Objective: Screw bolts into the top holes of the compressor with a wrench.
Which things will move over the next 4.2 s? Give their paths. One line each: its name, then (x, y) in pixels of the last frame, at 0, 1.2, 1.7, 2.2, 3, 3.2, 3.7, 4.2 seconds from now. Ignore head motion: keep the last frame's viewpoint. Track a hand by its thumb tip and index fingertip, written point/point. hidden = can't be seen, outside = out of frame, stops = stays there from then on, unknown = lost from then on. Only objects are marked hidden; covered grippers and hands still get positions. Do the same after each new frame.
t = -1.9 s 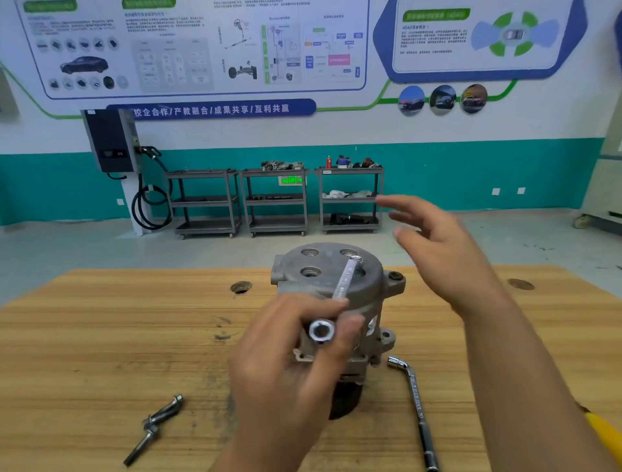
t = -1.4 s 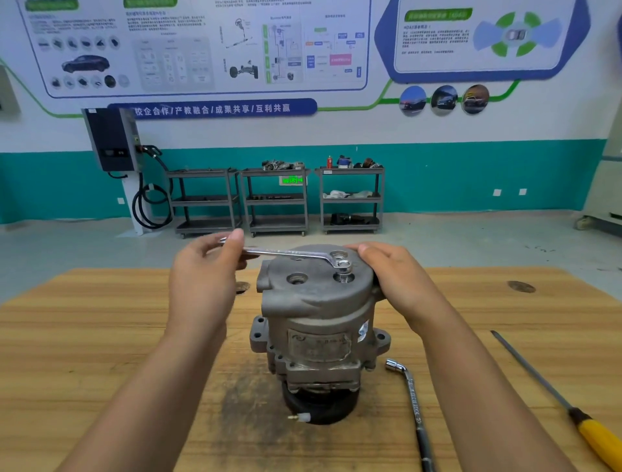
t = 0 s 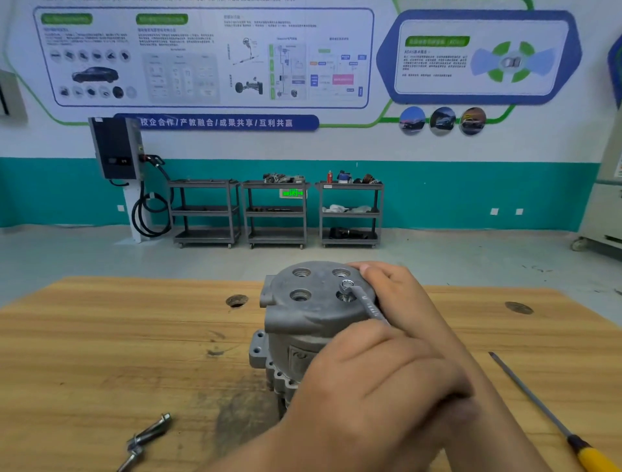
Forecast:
silver offset ring wrench: (379, 316) (318, 252) (332, 270) (363, 308) (295, 260) (312, 255) (444, 253) (363, 310)
gray metal compressor: (313, 341) (319, 357) (314, 355) (309, 353) (324, 352) (327, 350) (326, 356) (308, 337)
steel flange bolt: (346, 294) (339, 285) (341, 290) (346, 302) (335, 287) (341, 287) (344, 291) (352, 301)
left hand: (468, 382)/(457, 384) (324, 225)/(294, 238) unknown

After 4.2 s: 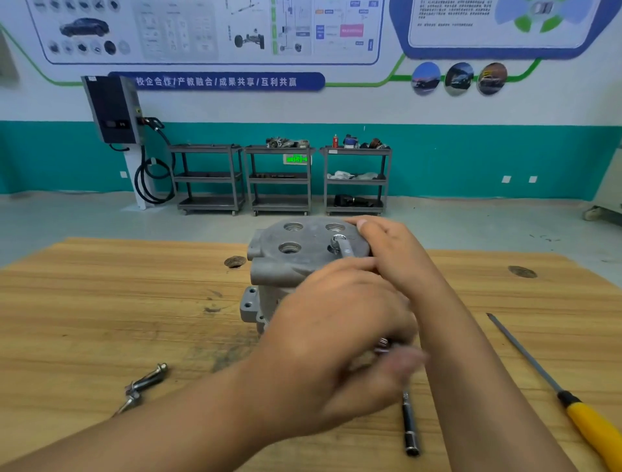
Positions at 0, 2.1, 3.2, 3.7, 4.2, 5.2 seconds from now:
silver offset ring wrench: (348, 255) (347, 261) (338, 212) (337, 228) (335, 271) (333, 212)
gray metal compressor: (292, 287) (298, 282) (309, 303) (309, 284) (309, 268) (312, 303)
left hand: (419, 324)/(404, 341) (406, 311)/(406, 339) (347, 182)/(334, 177) unknown
right hand: (359, 220)/(330, 223) (360, 241)/(326, 231) (363, 246)/(325, 228) unknown

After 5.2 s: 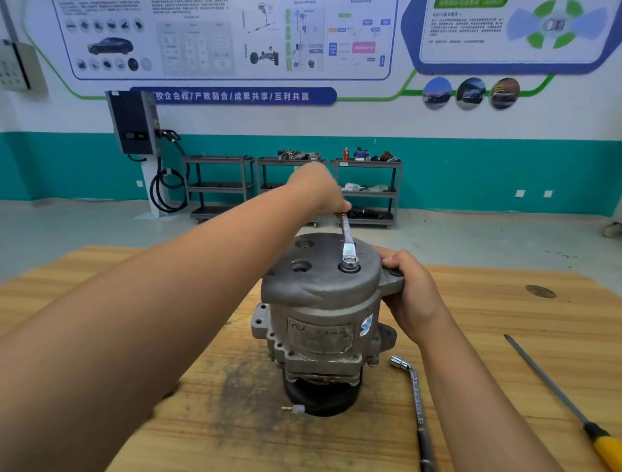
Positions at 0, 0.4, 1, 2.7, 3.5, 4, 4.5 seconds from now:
silver offset ring wrench: (346, 229) (463, 231) (359, 290) (344, 299) (323, 234) (495, 289) (293, 283)
gray metal compressor: (325, 321) (331, 327) (321, 299) (322, 308) (323, 321) stops
steel flange bolt: (350, 265) (353, 265) (363, 267) (352, 259) (346, 270) (354, 264) (352, 254)
left hand: (350, 201)/(335, 196) (462, 229)/(472, 217) (396, 349)/(399, 372) (378, 374)/(383, 366) (306, 197)/(311, 207) (503, 289)/(480, 281) (266, 275)/(271, 269)
right hand: (382, 263)/(343, 248) (373, 262)/(363, 274) (381, 259)/(346, 250) stops

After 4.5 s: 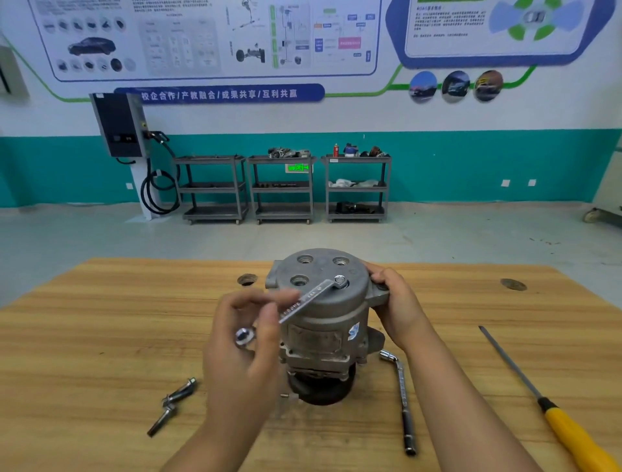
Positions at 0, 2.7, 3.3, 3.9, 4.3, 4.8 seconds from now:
silver offset ring wrench: (296, 307) (393, 160) (165, 342) (183, 368) (187, 320) (200, 278)
gray metal compressor: (321, 326) (347, 341) (323, 324) (323, 325) (325, 325) (316, 329)
steel flange bolt: (176, 397) (176, 397) (176, 397) (187, 367) (195, 345) (239, 292)
left hand: (275, 300)/(280, 297) (420, 139)/(418, 159) (176, 339)/(177, 343) (197, 377)/(190, 380) (208, 326)/(203, 337) (244, 270)/(242, 265)
right hand: (370, 280)/(339, 262) (370, 274)/(354, 291) (375, 278)/(342, 269) (376, 281)/(347, 266) (386, 268)/(364, 262) (348, 274)/(339, 259)

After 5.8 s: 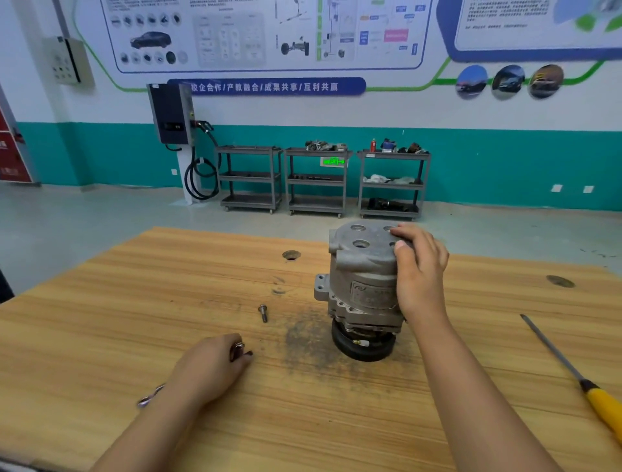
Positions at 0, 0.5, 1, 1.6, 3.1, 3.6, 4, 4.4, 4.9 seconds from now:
silver offset ring wrench: (233, 351) (250, 314) (289, 332) (275, 316) (337, 226) (307, 275) (286, 223) (310, 209) (322, 204)
steel flange bolt: hidden hidden (304, 340) (321, 341) stops
steel flange bolt: hidden hidden hidden (282, 342) (366, 240) stops
steel flange bolt: (263, 312) (260, 319) (309, 335) (327, 328) stops
left hand: (253, 348)/(238, 354) (269, 328)/(257, 303) (308, 354)/(301, 323) (286, 338)/(285, 328) (371, 236)/(369, 228) (332, 183)/(345, 188) (242, 168)/(255, 181) (258, 144)/(274, 176) (272, 159)/(280, 186)

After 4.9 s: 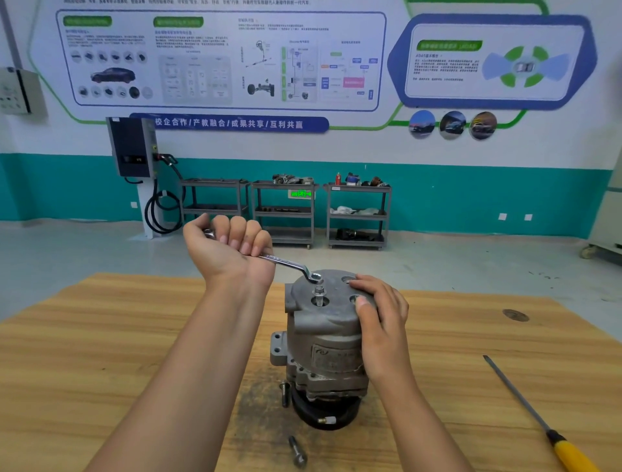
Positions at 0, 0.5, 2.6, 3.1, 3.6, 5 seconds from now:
silver offset ring wrench: (272, 259) (274, 277) hidden (268, 289) (302, 267) (288, 341)
gray metal compressor: (327, 347) (326, 347) (314, 339) (326, 346) stops
left hand: (216, 212)/(222, 243) (223, 240)/(230, 265) unknown

